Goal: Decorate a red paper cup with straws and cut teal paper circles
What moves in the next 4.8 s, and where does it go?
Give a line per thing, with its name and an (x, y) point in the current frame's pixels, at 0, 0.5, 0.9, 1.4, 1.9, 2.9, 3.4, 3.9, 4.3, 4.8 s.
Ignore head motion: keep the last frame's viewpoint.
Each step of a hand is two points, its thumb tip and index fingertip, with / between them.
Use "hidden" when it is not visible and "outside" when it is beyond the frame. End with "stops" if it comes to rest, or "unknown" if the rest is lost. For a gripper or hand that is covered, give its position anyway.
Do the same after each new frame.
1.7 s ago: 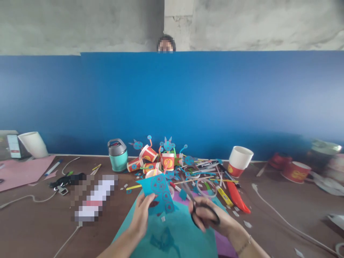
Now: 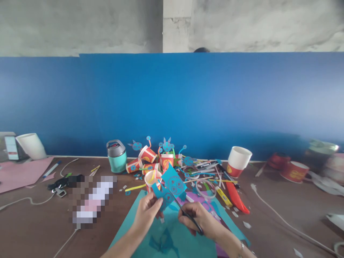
black-handled scissors: (184, 212) (185, 212) (187, 214) (194, 220) (185, 221) (184, 219) (184, 219) (186, 216) (190, 201) (185, 209)
small teal paper circle: hidden hidden (169, 203) (173, 204) (169, 208) (170, 209) (171, 210) (172, 208) (180, 201) (177, 191)
left hand: (166, 197)/(165, 200) (166, 197)/(164, 201) (168, 200)/(167, 203) (172, 208)/(167, 206) (172, 206)/(167, 206) (172, 207)/(166, 207) (172, 208)/(167, 208) (174, 207)/(167, 209) (182, 200)/(175, 208) (179, 190)/(173, 200)
right hand: (178, 219)/(181, 223) (180, 221)/(183, 224) (182, 221)/(185, 224) (192, 231)/(197, 235) (181, 238)/(183, 234) (181, 232)/(182, 232) (181, 231)/(184, 232) (181, 224)/(183, 225) (180, 204)/(184, 207) (174, 211)/(178, 213)

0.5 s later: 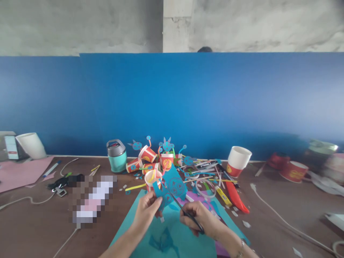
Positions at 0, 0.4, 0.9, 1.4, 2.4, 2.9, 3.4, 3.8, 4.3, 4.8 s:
black-handled scissors: (185, 211) (187, 213) (194, 219) (185, 220) (184, 219) (184, 218) (186, 215) (190, 200) (184, 208) (185, 206)
small teal paper circle: hidden (169, 202) (173, 203) (169, 207) (170, 209) (171, 209) (172, 208) (180, 200) (177, 191) (178, 192)
left hand: (166, 196)/(164, 200) (168, 199)/(167, 202) (172, 208)/(167, 205) (172, 205)/(167, 205) (172, 207)/(166, 206) (172, 208)/(167, 207) (174, 206)/(167, 208) (182, 199)/(175, 207) (179, 190)/(173, 200) (180, 193)/(176, 199)
right hand: (180, 220)/(183, 224) (182, 220)/(185, 224) (191, 230)/(197, 234) (181, 237)/(183, 233) (181, 231)/(182, 231) (181, 230)/(184, 231) (181, 224)/(182, 224) (180, 203)/(184, 206) (174, 210)/(178, 213) (175, 209)/(179, 210)

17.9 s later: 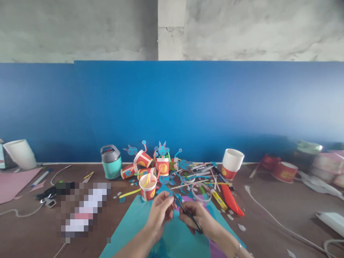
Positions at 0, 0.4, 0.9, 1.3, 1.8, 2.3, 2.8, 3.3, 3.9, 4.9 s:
black-handled scissors: (187, 211) (186, 212) (186, 212) (186, 212) (186, 212) (187, 212) (190, 199) (189, 200) (188, 205) (186, 208)
small teal paper circle: (174, 197) (174, 198) (173, 197) (174, 197) (174, 198) (173, 198) (181, 226) (183, 231) stops
small teal paper circle: hidden hidden hidden hidden hidden hidden (178, 201) (178, 201) (178, 203) (176, 192)
left hand: (176, 195)/(171, 202) (178, 198)/(173, 203) (177, 197)/(172, 204) (177, 197)/(173, 203) (177, 197)/(172, 204) (176, 197)/(171, 203) (183, 229)/(185, 231) (165, 219)/(165, 211) (175, 210)/(173, 209) (176, 191)/(170, 200)
right hand: (175, 217)/(182, 220) (175, 217)/(181, 219) (175, 216)/(181, 219) (175, 216)/(182, 219) (175, 216)/(182, 220) (175, 217)/(184, 221) (182, 201)/(185, 205) (179, 203)/(184, 207) (178, 211)/(180, 205) (176, 211)/(178, 209)

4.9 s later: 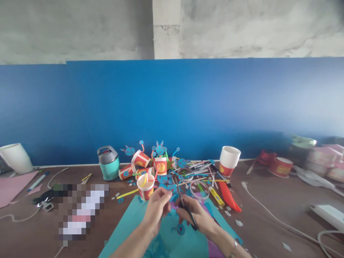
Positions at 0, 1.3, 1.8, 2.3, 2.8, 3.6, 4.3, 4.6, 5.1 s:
right hand: (174, 210)/(176, 207) (174, 212)/(178, 213) stops

